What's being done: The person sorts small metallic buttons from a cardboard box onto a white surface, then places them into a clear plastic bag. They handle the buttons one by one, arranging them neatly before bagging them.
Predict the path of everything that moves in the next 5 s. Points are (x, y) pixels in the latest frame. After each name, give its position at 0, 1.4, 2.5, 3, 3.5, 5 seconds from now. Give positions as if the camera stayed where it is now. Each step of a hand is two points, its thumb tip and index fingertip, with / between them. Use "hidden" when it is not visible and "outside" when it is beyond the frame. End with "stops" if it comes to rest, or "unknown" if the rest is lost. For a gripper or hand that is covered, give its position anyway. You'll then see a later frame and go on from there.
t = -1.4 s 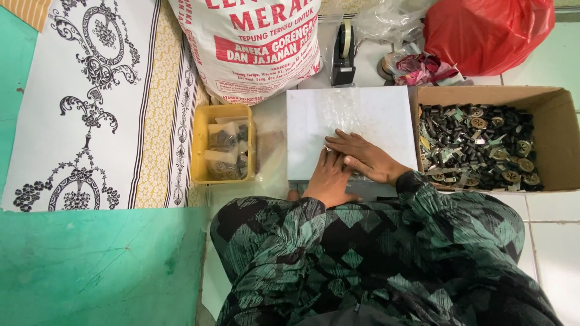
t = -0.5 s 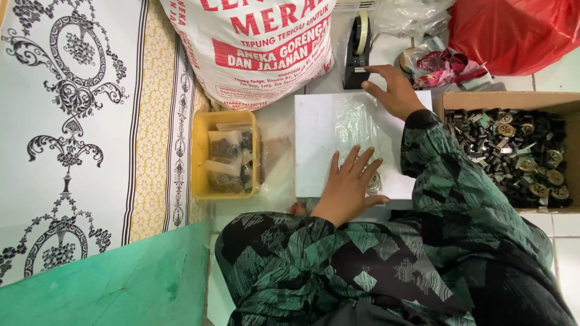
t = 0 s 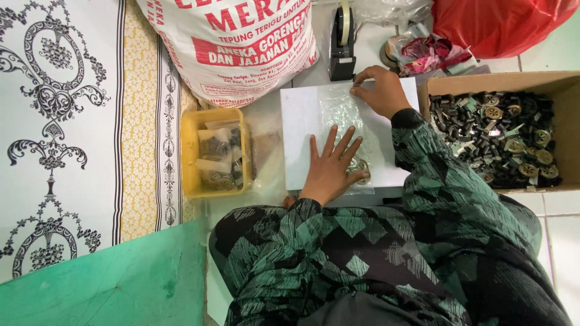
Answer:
clear plastic bag of metal buttons: (345, 140) (359, 173) (358, 175) (360, 174) (361, 177) (360, 179)
left hand: (370, 173)/(360, 138) (344, 162)/(345, 152) (351, 160)/(345, 159) (345, 150)/(343, 142) (338, 153)/(347, 153) (345, 159)/(348, 157)
right hand: (352, 92)/(357, 85) (365, 176)/(359, 150) (374, 151)/(376, 142) (374, 148)/(372, 139) (381, 150)/(377, 149) (375, 159)/(374, 154)

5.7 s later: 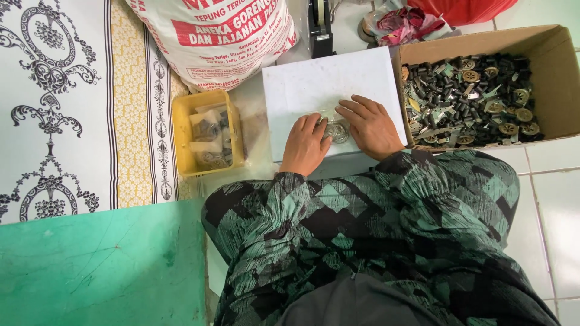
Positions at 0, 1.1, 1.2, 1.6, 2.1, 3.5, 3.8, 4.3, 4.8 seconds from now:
clear plastic bag of metal buttons: (333, 129) (336, 126) (336, 126) (336, 124) (337, 121) (342, 115) (343, 117) (340, 119) (333, 118)
strip of clear tape: hidden hidden hidden hidden (324, 16) (325, 41) (326, 43) (352, 87) (335, 107)
left hand: (331, 135)/(326, 119) (331, 134)/(332, 119) (331, 134)/(331, 119) (329, 131)/(331, 118) (330, 131)/(329, 117) (337, 134)/(338, 106) (336, 134)/(338, 109) (334, 133)/(333, 113) (330, 130)/(326, 110)
right hand: (351, 121)/(338, 109) (338, 29)/(340, 29) (335, 30)/(338, 31) (330, 32)/(334, 39) (331, 14)/(334, 21) (330, 48)/(334, 55) (333, 49)/(343, 51) (360, 86)/(359, 86) (339, 105)/(339, 106)

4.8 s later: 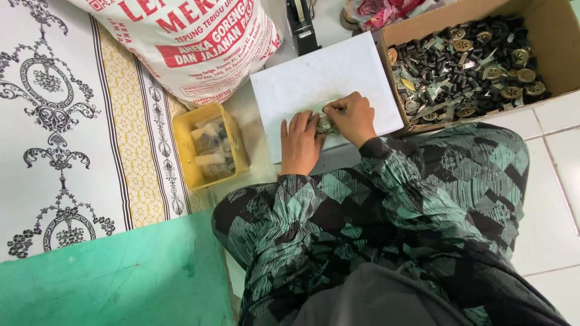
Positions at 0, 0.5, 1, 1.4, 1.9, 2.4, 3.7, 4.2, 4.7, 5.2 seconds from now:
clear plastic bag of metal buttons: (324, 121) (323, 121) (323, 119) (324, 118) (325, 116) (329, 115) (340, 110) (354, 136) (345, 137) (338, 125)
left hand: (323, 134)/(317, 115) (325, 132)/(317, 114) (326, 130)/(317, 113) (326, 131)/(318, 113) (327, 130)/(323, 111) (330, 130)/(325, 110) (341, 127)/(329, 103) (351, 144)/(348, 129) (348, 141)/(346, 127) (323, 145)/(318, 125)
right hand: (328, 109)/(328, 110) (327, 110)/(328, 111) (324, 110)/(333, 102) (325, 106)/(333, 103) (324, 100)/(335, 99) (335, 90)/(342, 84) (341, 125)/(343, 122) (389, 125)/(384, 116) (367, 126)/(367, 130) (357, 133)/(354, 119)

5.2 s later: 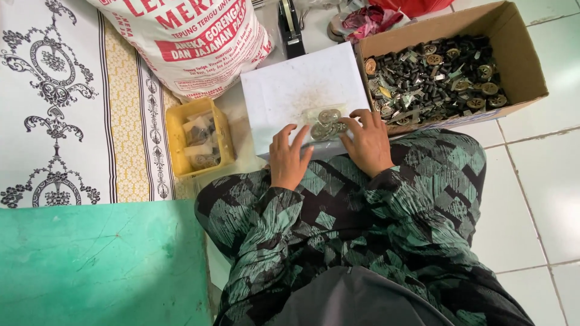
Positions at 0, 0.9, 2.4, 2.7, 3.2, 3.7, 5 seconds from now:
clear plastic bag of metal buttons: (326, 124) (327, 123) (319, 136) (319, 136) (318, 137) (315, 142) (314, 147)
left hand: (311, 143)/(307, 123) (319, 146)/(316, 128) (311, 139)/(305, 127) (310, 139)/(306, 129) (315, 140)/(311, 131) (308, 139)/(308, 134) (293, 134)/(302, 134)
right hand: (344, 133)/(342, 119) (340, 114)/(344, 105) (319, 139)/(324, 127) (321, 137)/(325, 128) (317, 135)/(319, 128) (319, 137)/(320, 137) (319, 143)/(319, 142)

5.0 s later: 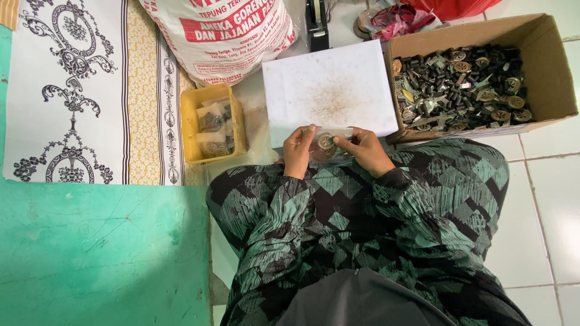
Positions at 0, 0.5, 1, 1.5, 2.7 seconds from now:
clear plastic bag of metal buttons: (329, 144) (337, 133) (331, 131) (333, 128) (203, 136)
left hand: (309, 128)/(317, 129) (331, 132)/(329, 132) (324, 128)/(324, 122) (329, 135)/(324, 123) (206, 140)/(188, 136)
right hand: (335, 140)/(335, 139) (344, 121)/(342, 128) (339, 135)/(341, 131) (342, 131)/(346, 127) (221, 139)/(219, 121)

